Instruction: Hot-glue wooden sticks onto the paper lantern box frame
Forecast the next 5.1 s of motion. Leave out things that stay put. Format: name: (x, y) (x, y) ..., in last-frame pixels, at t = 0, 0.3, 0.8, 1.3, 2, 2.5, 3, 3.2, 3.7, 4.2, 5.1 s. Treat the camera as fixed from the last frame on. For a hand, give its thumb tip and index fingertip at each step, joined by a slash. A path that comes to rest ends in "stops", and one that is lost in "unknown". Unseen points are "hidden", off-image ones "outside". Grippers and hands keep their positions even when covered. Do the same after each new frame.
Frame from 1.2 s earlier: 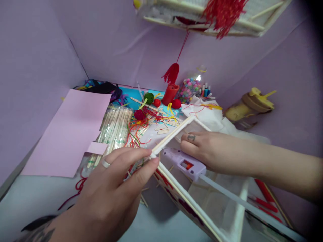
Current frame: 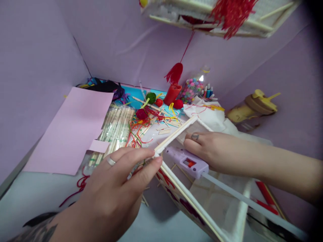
lilac hot glue gun: (188, 162) (188, 162) (187, 161) (187, 161) (188, 160) (256, 163) (277, 217) (283, 232) (233, 203) (245, 220) (245, 220)
paper lantern box with stick frame: (202, 182) (202, 182) (202, 181) (201, 181) (202, 181) (199, 178) (202, 191) (202, 191) (202, 191) (202, 181) (196, 171)
right hand: (200, 149)/(194, 156) (201, 149)/(194, 155) (201, 149)/(194, 155) (198, 149)/(192, 155) (203, 148)/(195, 153) (246, 155)/(237, 151) unknown

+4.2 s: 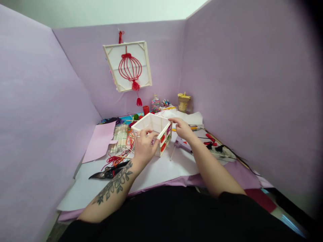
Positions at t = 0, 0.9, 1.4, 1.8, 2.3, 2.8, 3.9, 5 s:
left hand: (158, 139)/(158, 135) (141, 146)/(139, 143) (143, 147)/(142, 144) (142, 147)/(141, 143) (142, 147)/(141, 145) (146, 151)/(147, 151) (139, 139)/(136, 134) (137, 143)/(135, 139)
right hand: (177, 127)/(168, 120) (174, 149)/(172, 148) (169, 152)/(165, 152) (176, 148)/(173, 147) (174, 148)/(172, 147) unknown

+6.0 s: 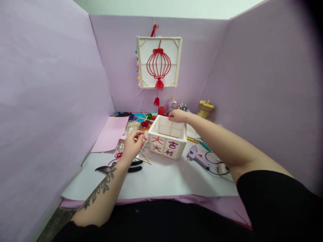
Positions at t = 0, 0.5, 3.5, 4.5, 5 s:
paper lantern box with stick frame: (168, 137) (175, 139) (170, 132) hidden (168, 139)
left hand: (141, 135)/(143, 134) (150, 153)/(150, 147) (150, 126)/(155, 129) (135, 142)/(141, 140) (125, 160)/(130, 155)
right hand: (168, 121)/(169, 118) (184, 128)/(185, 129) (181, 125)/(181, 121) unknown

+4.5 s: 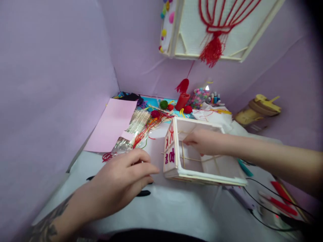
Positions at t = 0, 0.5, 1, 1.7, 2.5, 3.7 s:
left hand: (147, 172)/(159, 173) (126, 216)/(136, 210) (158, 158)/(162, 161) (171, 143)/(174, 142) (150, 134)/(152, 139) (104, 237)/(113, 218)

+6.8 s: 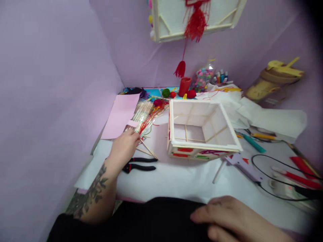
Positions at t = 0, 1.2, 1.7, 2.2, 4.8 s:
short wooden stick: hidden hidden hidden (243, 113) (181, 139)
left hand: (138, 138)/(139, 140) (154, 127)/(155, 127) (165, 110)/(162, 108) (238, 111)/(210, 108) (163, 150)/(168, 151)

